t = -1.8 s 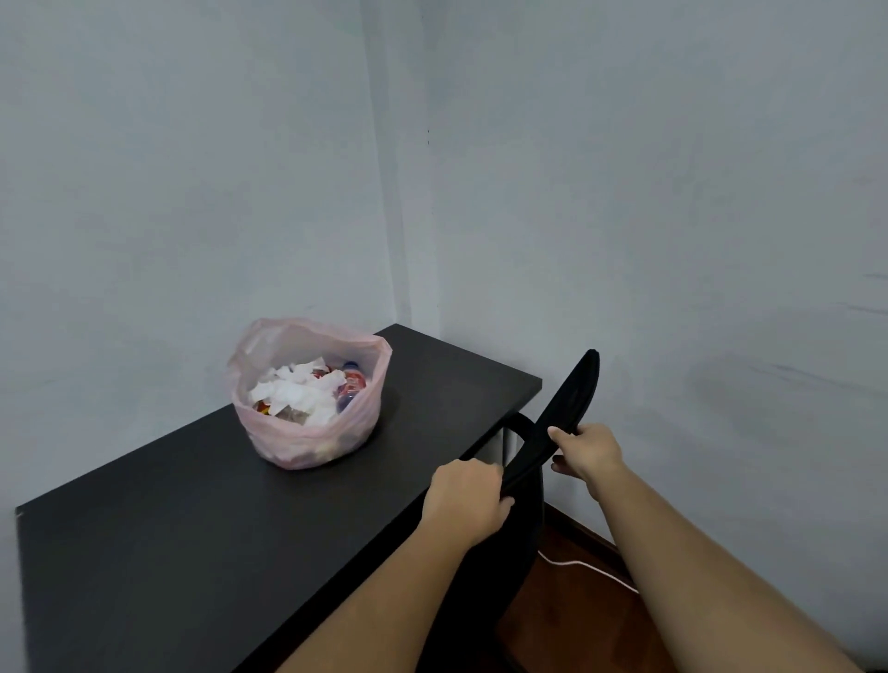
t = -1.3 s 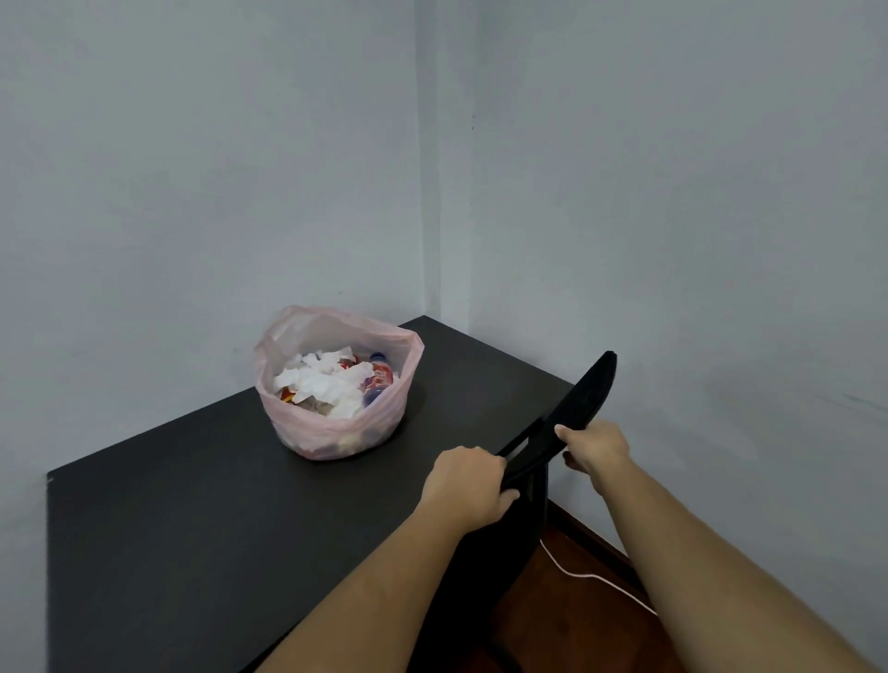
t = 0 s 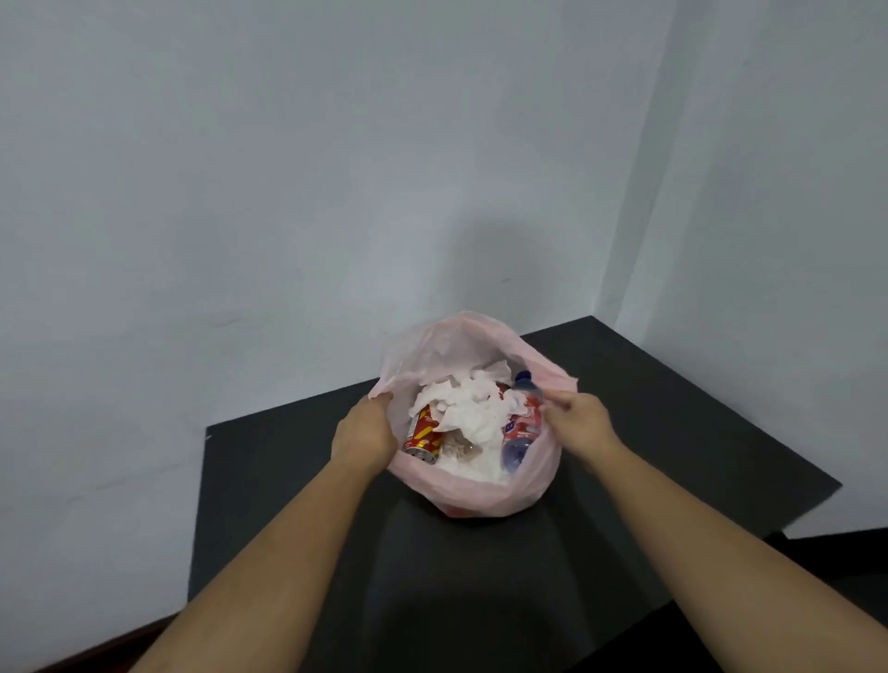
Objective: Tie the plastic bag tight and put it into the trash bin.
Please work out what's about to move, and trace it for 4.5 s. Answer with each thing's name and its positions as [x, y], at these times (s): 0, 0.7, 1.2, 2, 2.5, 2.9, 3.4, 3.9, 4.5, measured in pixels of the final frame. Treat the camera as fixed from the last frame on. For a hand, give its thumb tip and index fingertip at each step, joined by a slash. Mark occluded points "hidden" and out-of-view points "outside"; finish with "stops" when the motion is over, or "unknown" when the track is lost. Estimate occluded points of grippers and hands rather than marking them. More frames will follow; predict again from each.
pink plastic trash bag: [473, 419] [387, 531] [374, 517] [391, 513] [392, 539] [387, 534] [399, 513] [399, 531] [397, 533]
left hand: [386, 426]/[391, 390] [248, 576]/[171, 549] [213, 469]/[213, 463] [105, 503]/[114, 501] [148, 483]/[140, 481] [243, 465]/[255, 466] [271, 430]/[292, 470] [323, 418]/[331, 438] [340, 442]/[366, 425]
right hand: [545, 407]/[541, 391] [502, 412]/[522, 403] [453, 383]/[452, 382] unknown

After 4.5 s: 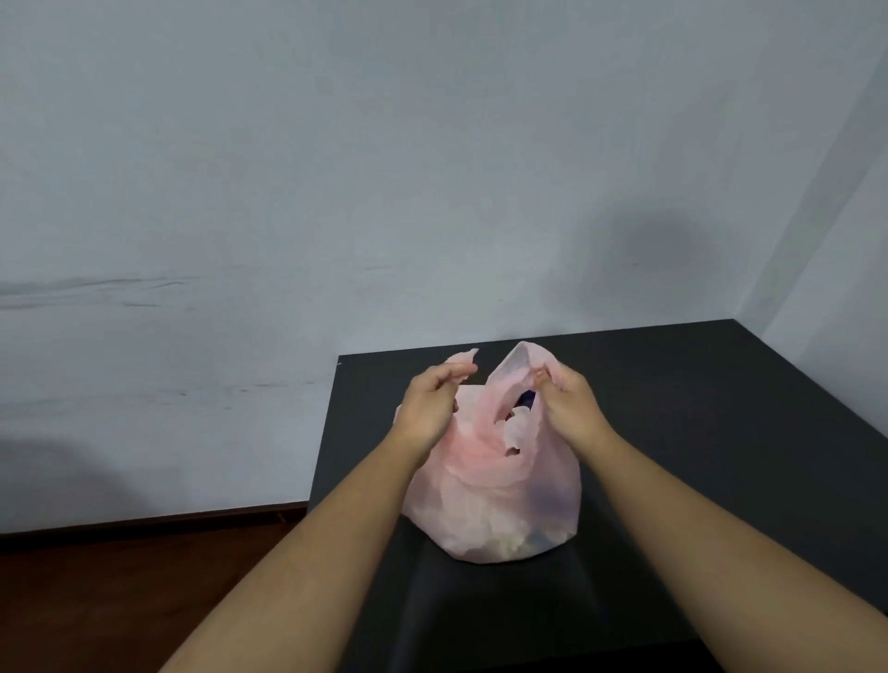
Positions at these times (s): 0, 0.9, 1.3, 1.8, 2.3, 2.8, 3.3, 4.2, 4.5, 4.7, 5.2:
pink plastic trash bag: [493, 465] [491, 464] [492, 470] [497, 469] [490, 467] [492, 471] [492, 469] [505, 472] [543, 499] [556, 530] [613, 479]
left hand: [456, 377]/[480, 367] [500, 377]/[502, 363] [478, 370]/[507, 371] [477, 403]/[495, 383] [484, 407]/[495, 401] [494, 413]/[505, 412] [495, 421]/[507, 418] [441, 433]/[454, 429] [525, 366]/[542, 361] [576, 342]/[574, 335] [721, 422]/[699, 393]
right hand: [533, 369]/[515, 373] [532, 409]/[521, 430] [512, 435]/[499, 434] [523, 404]/[514, 416] [517, 387]/[497, 383] [520, 387]/[510, 392] [514, 387]/[512, 379] [561, 404]/[568, 419] [553, 374]/[563, 390] [574, 386]/[587, 400] [714, 349]/[711, 347]

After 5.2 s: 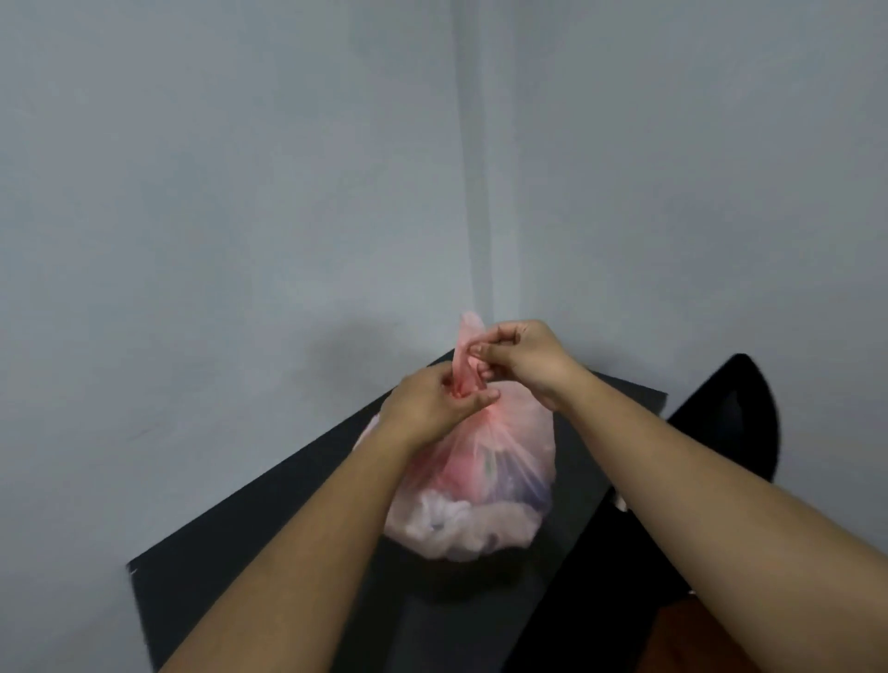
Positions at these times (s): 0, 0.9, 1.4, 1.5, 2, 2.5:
pink plastic trash bag: [465, 469] outside outside outside outside outside
left hand: [497, 392]/[479, 384] outside outside outside outside outside
right hand: [472, 353]/[469, 352] outside outside outside outside outside

